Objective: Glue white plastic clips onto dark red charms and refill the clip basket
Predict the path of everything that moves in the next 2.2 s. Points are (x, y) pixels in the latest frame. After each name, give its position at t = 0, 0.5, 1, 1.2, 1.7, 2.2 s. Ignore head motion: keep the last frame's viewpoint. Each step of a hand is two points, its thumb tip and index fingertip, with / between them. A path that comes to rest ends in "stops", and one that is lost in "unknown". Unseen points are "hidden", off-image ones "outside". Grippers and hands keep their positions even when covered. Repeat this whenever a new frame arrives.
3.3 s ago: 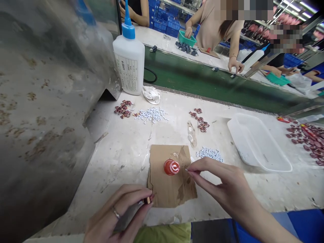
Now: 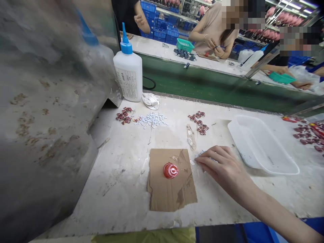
small white plastic clip: hidden (183, 170) (177, 171) (176, 189) (166, 198) (167, 200)
right hand: (202, 161)/(197, 162) (188, 169)/(185, 171) (184, 172)/(178, 174) (181, 188)/(178, 193) (174, 201)/(166, 205) (175, 204)/(163, 202)

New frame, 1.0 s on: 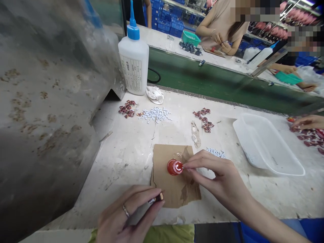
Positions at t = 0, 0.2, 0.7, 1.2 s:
small white plastic clip: (182, 167) (183, 186) (172, 195) (173, 197)
right hand: (189, 168)/(184, 170) (188, 185)/(186, 190) (180, 198)/(174, 202) (182, 201)/(170, 199)

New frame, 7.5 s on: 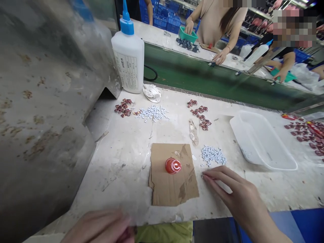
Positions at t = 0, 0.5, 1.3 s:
dark red charm: hidden (153, 198) (163, 193)
small white plastic clip: (202, 174) (189, 166) (175, 189)
right hand: (210, 177)/(205, 178) (197, 169)/(192, 172) (183, 190)/(179, 195)

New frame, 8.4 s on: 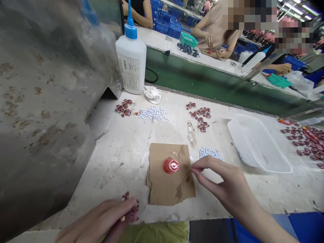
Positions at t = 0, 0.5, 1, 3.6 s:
small white plastic clip: (191, 168) (178, 165) (171, 191) hidden
right hand: (197, 169)/(194, 172) (187, 167)/(178, 168) (178, 191)/(176, 197) (214, 170)/(207, 168)

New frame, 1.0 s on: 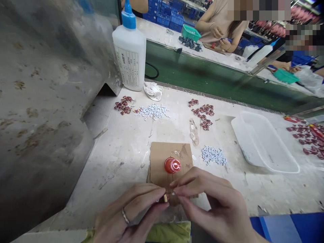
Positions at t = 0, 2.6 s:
right hand: (181, 194)/(178, 201) (217, 170)/(210, 168)

